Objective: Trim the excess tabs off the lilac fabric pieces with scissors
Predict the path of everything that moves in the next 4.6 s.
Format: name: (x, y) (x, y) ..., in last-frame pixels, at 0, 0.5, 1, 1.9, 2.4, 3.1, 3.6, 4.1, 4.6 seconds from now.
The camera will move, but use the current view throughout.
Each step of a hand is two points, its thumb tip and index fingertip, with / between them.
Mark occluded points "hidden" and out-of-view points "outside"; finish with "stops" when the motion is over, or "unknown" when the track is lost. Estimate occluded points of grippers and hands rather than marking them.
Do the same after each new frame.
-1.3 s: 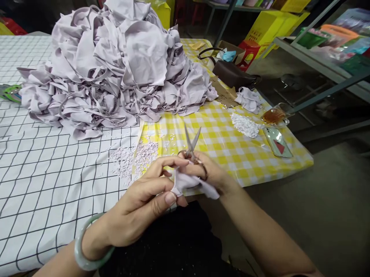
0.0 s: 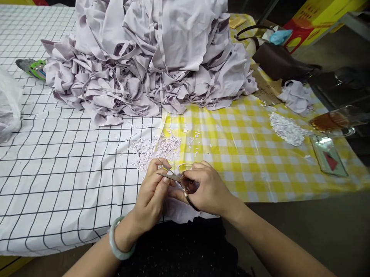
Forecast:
metal scissors: (180, 180) (186, 178) (203, 165) (192, 191) (196, 171) (168, 200) (170, 185) (171, 182) (178, 181)
lilac fabric piece with straps: (184, 208) (186, 205) (184, 198) (171, 227) (171, 215) (152, 225) (164, 221) (165, 216) (170, 211)
left hand: (166, 176)/(177, 187) (175, 169)/(182, 183) (145, 194)/(139, 207) (157, 202)/(154, 203) (163, 210)/(159, 218) (142, 185)/(156, 199) (151, 183)/(165, 195) (155, 180)/(165, 194) (164, 176)/(171, 190)
right hand: (168, 192)/(192, 193) (174, 184)/(196, 189) (201, 173)/(204, 168) (174, 201)/(177, 184) (177, 182)/(183, 175) (151, 207)/(159, 197) (158, 202)/(181, 195) (158, 197)/(181, 193) (167, 190)/(186, 194)

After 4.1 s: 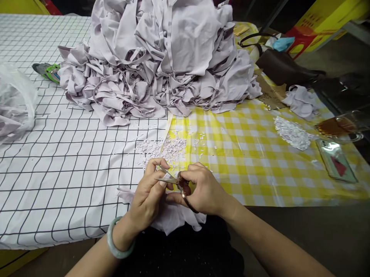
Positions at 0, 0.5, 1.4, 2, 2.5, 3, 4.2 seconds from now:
metal scissors: (177, 182) (184, 181) (169, 203) (216, 96) (229, 134) hidden hidden
lilac fabric piece with straps: (172, 214) (176, 210) (156, 252) outside hidden hidden hidden
left hand: (163, 178)/(172, 193) (171, 175)/(178, 189) (148, 218)/(149, 192) (179, 4)/outside (239, 136)/(237, 137) (93, 134)/(93, 127) unknown
right hand: (165, 196)/(187, 193) (173, 189)/(192, 194) (131, 242)/(151, 205) (200, 102)/(211, 112) (238, 147)/(231, 143) (153, 145)/(153, 137) outside

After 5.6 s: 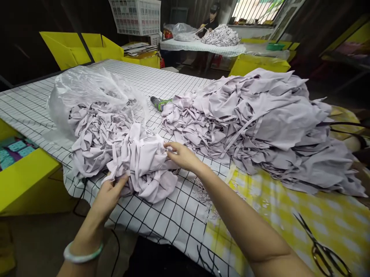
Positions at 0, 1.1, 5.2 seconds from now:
bunch of lilac fabric pieces: (142, 162) (165, 197) outside
left hand: (129, 172)/(128, 169) (147, 147)/(148, 154) (305, 223)/(301, 219)
right hand: (165, 151)/(161, 147) (142, 191)/(162, 147) unknown

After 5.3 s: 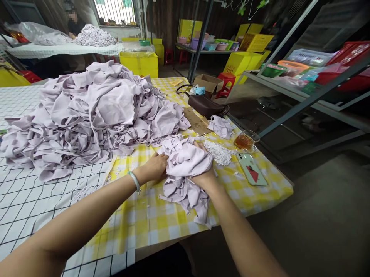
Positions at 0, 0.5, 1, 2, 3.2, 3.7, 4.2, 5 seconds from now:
bunch of lilac fabric pieces: (186, 171) (182, 176) (185, 173) (171, 179) stops
lilac fabric piece with straps: hidden hidden hidden hidden hidden hidden (60, 210) outside
right hand: (183, 167)/(187, 147) (166, 139)/(167, 137) (168, 149)/(164, 152) (195, 183)/(188, 170) (205, 177)/(199, 157) unknown

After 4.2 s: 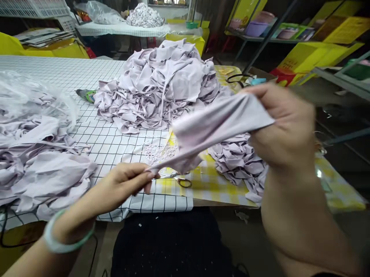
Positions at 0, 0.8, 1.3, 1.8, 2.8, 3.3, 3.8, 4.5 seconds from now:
lilac fabric piece with straps: (214, 127) (215, 189) (132, 202) (157, 198) (207, 198) (200, 199) (202, 198) (212, 195)
right hand: (238, 105)/(229, 101) (259, 157)/(269, 155) (225, 168)/(222, 169) (222, 173)/(219, 169) (245, 167)/(240, 166) (228, 174)/(223, 172) (230, 173)/(226, 172) (244, 173)/(239, 173)

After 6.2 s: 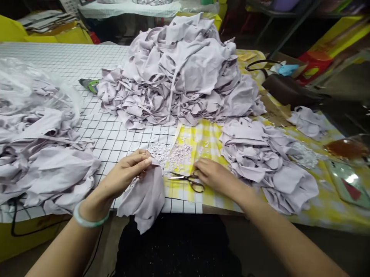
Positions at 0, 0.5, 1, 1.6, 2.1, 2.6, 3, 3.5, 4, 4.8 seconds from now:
metal scissors: (188, 178) (218, 175) (196, 165) (180, 163) (168, 168) (151, 175) (172, 174) (175, 175) (176, 174) (188, 177)
lilac fabric piece with straps: (145, 196) (140, 200) (117, 202) (134, 184) (136, 181) (131, 194) (134, 182) (138, 179) (141, 179) (147, 179)
left hand: (153, 161)/(154, 168) (141, 171)/(140, 177) (119, 164)/(121, 167) (169, 164)/(173, 167) (151, 170)/(156, 176) (134, 168)/(142, 177) (159, 168)/(166, 177) (163, 170)/(169, 175) (165, 172)/(173, 175) (177, 171)/(184, 178)
right hand: (200, 170)/(197, 175) (219, 180)/(223, 179) (200, 180)/(203, 165) (179, 170)/(184, 167) (160, 183)/(171, 157) (135, 192)/(150, 174) (164, 192)/(177, 178) (167, 189)/(177, 178) (168, 188)/(178, 178) (178, 184)/(189, 183)

